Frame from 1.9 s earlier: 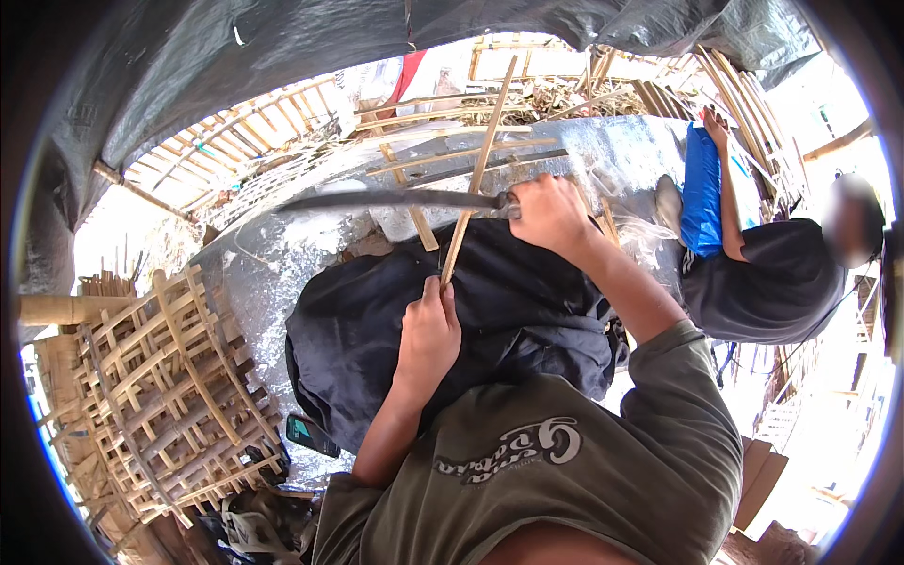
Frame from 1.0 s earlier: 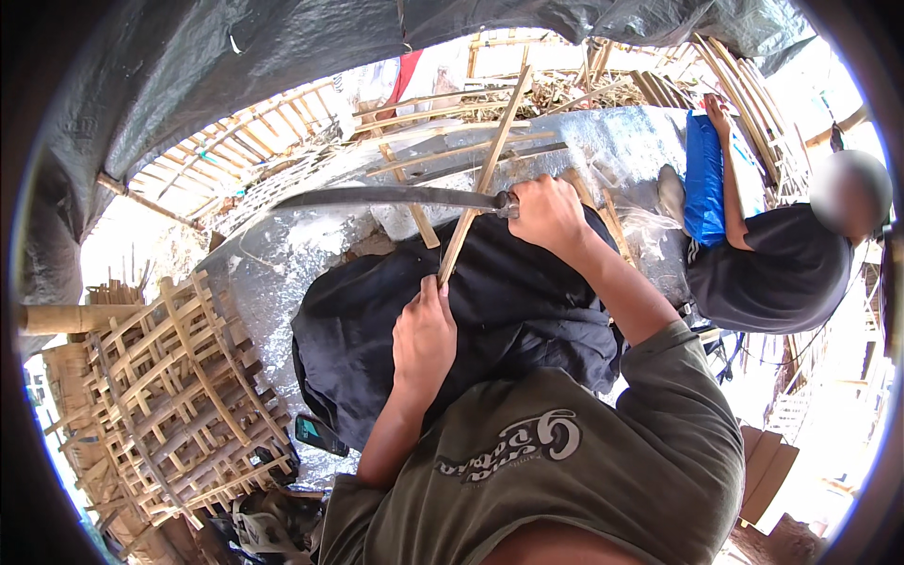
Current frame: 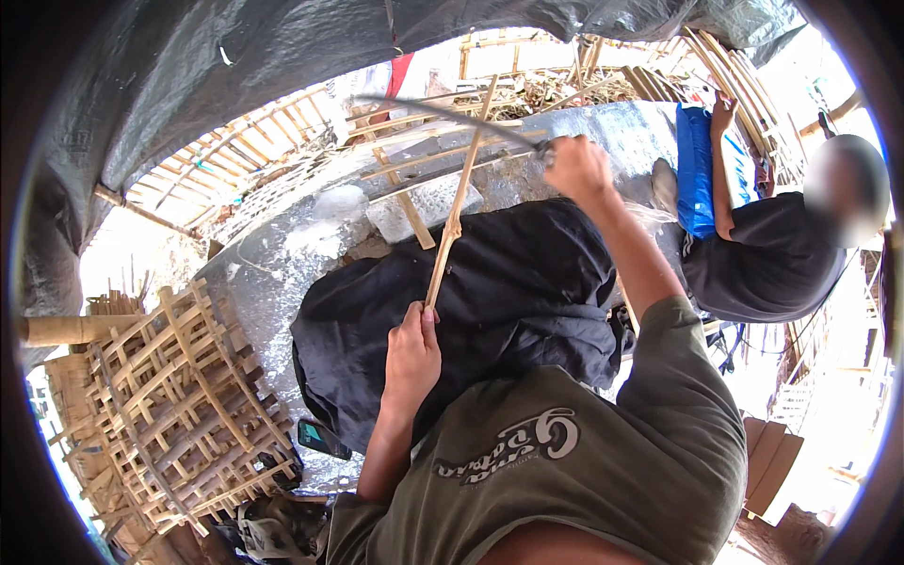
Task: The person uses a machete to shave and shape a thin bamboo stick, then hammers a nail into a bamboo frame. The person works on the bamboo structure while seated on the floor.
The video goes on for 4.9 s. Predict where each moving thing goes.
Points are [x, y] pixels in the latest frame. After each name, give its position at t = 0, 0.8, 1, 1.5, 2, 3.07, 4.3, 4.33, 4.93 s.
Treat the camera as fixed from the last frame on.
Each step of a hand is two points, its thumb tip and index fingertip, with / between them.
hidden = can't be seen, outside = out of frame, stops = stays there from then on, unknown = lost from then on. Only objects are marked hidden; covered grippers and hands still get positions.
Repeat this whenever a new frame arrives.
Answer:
steel machete: [469, 120] [412, 223] [427, 216] [432, 161] [561, 63] [401, 126] [472, 96] [469, 95] [394, 224]
thin bamboo stick: [453, 223] [464, 235] [466, 229] [453, 225] [426, 226] [414, 204] [436, 243] [432, 241] [425, 234]
left hand: [428, 307]/[432, 319] [450, 310]/[453, 333] [450, 313]/[452, 336] [438, 312]/[441, 335] [415, 312]/[422, 330] [401, 309]/[397, 317] [405, 329]/[396, 341] [405, 324]/[396, 336] [412, 307]/[410, 310]
right hand: [553, 166]/[558, 162] [516, 227]/[519, 220] [528, 214]/[529, 201] [536, 167]/[538, 154] [585, 99]/[595, 93] [514, 108]/[516, 95] [555, 135]/[563, 123] [555, 138]/[563, 127] [499, 232]/[493, 213]

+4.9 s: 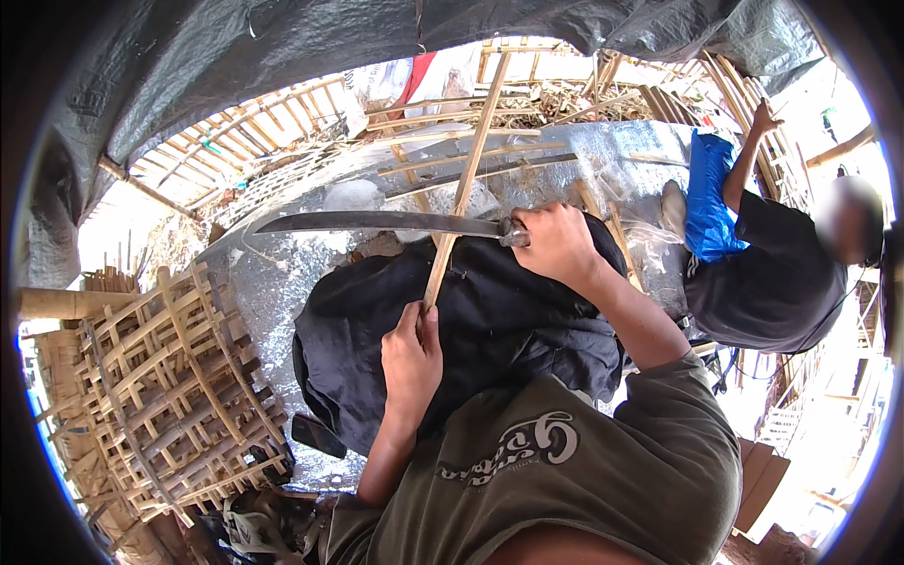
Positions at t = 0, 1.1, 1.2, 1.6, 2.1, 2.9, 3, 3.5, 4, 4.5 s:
steel machete: [417, 222] [479, 112] [515, 96] [577, 130] [551, 156] [580, 182] [577, 182] [566, 174] [510, 178] [472, 201]
thin bamboo stick: [449, 236] [446, 231] [454, 236] [430, 231] [446, 225] [525, 236] [530, 239] [500, 225] [458, 235] [435, 262]
left hand: [431, 309]/[427, 311] [422, 316]/[421, 319] [426, 317]/[426, 322] [418, 316]/[424, 312] [442, 314]/[456, 313] [537, 335]/[534, 326] [540, 336]/[539, 325] [529, 317]/[531, 311] [498, 313]/[502, 305] [369, 209]/[388, 163]
right hand: [522, 241]/[517, 221] [567, 170]/[567, 164] [577, 162]/[585, 160] [555, 222]/[553, 229] [539, 260]/[536, 263] [533, 259]/[516, 248] [530, 263]/[514, 249] [518, 274]/[503, 255] [485, 290]/[479, 277] [462, 320]/[462, 305]

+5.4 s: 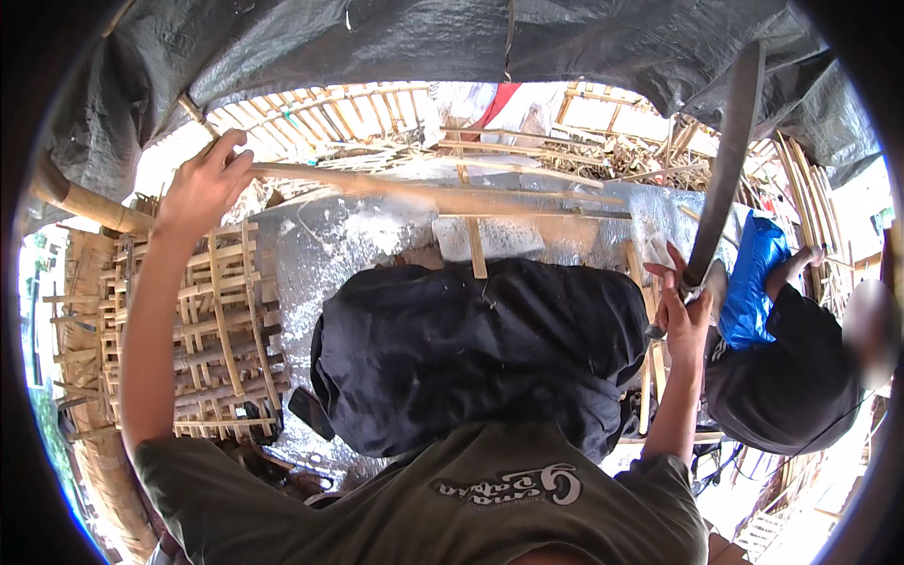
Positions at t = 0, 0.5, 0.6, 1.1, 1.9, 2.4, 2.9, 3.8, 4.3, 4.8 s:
steel machete: [725, 184] [599, 167] [577, 219] [438, 226] [459, 225] [448, 232] [448, 211] [465, 233] [493, 186] [480, 218]
thin bamboo stick: [445, 199] [431, 184] [451, 205] [481, 243] [492, 249] [486, 247] [495, 241] [501, 249] [503, 245] [510, 259]
left hand: [246, 174]/[253, 152] [400, 255]/[411, 281] [421, 273]/[431, 301] [448, 326]/[446, 340] [466, 337]/[460, 357] [458, 319]/[457, 333] [464, 325]/[458, 332] [466, 325]/[462, 330] [465, 327]/[461, 334] [468, 343]/[466, 351]
right hand: [662, 275]/[666, 252] [590, 267]/[602, 255] [569, 264]/[583, 254] [531, 270]/[542, 256] [556, 245]/[561, 232] [551, 254]/[557, 235] [558, 248]/[559, 234] [566, 243]/[570, 236] [586, 231]/[588, 218] [590, 229]/[592, 217]

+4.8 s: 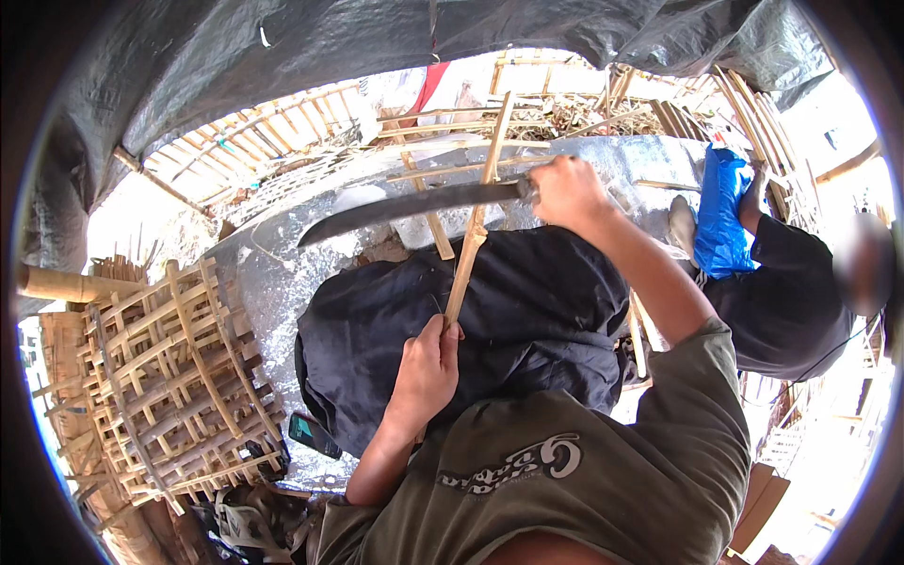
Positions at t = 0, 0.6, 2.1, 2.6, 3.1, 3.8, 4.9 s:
steel machete: [435, 199] [427, 124] [425, 81] [428, 71] [336, 217] [356, 215] [389, 174]
thin bamboo stick: [475, 233] [433, 235] [345, 215] [336, 221] [383, 210] [391, 212] [426, 190]
left hand: [452, 326]/[451, 335] [419, 331]/[418, 341] [348, 313]/[367, 323] [349, 317]/[368, 329] [385, 311]/[389, 319] [385, 313]/[384, 314] [404, 300]/[403, 302]
right hand: [548, 187]/[547, 175] [516, 147]/[517, 136] [487, 137]/[505, 132] [478, 141]/[495, 140] [460, 202]/[451, 179] [467, 190]/[467, 176] [493, 171]/[494, 154]

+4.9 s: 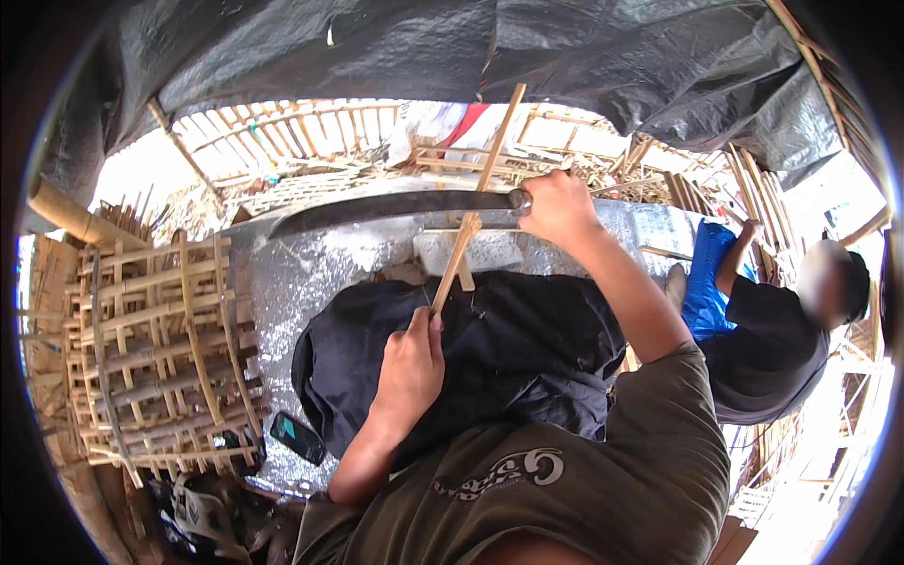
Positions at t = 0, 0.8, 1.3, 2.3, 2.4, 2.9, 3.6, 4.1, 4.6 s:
steel machete: [428, 202] [428, 238] [460, 171] [432, 202] [445, 171] [448, 167] [462, 170] stops
thin bamboo stick: [469, 225] [452, 239] [461, 243] [455, 245] [456, 248] [460, 247] [466, 251] [466, 244] [474, 258]
left hand: [433, 321]/[430, 323] [430, 329]/[432, 334] [432, 335]/[435, 340] [431, 337]/[429, 342] [428, 340]/[426, 345] [433, 339]/[430, 340] [438, 340]/[434, 348] [437, 337]/[433, 343] [443, 347]/[439, 351]
right hand: [523, 217]/[526, 203] [522, 225]/[525, 210] [543, 202]/[548, 192] [535, 205]/[535, 190] [536, 201]/[537, 187] [545, 196]/[550, 182] [555, 190]/[558, 179] [561, 196]/[565, 185] [563, 196]/[567, 184]

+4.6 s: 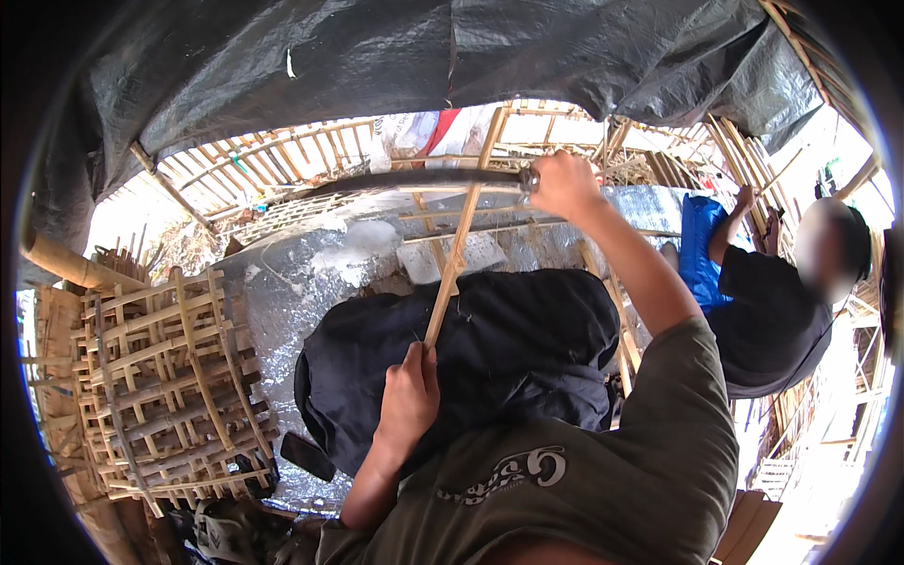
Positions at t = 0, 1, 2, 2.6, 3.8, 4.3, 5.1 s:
steel machete: [444, 177] [439, 184] [449, 185] [477, 154] [519, 116] [424, 263] [590, 190]
thin bamboo stick: [453, 263] [452, 269] [463, 275] [471, 279] [452, 275] [459, 278] [456, 243]
left hand: [431, 352]/[428, 356] [433, 361]/[428, 364] [440, 359]/[438, 367] [444, 361]/[440, 370] [423, 362]/[424, 367] [437, 357]/[434, 360] [434, 340]/[430, 345]
right hand: [539, 193]/[543, 180] [541, 196]/[545, 183] [543, 198]/[548, 183] [565, 181]/[569, 174] [561, 191]/[570, 190] [532, 265]/[526, 244] [580, 199]/[589, 200]

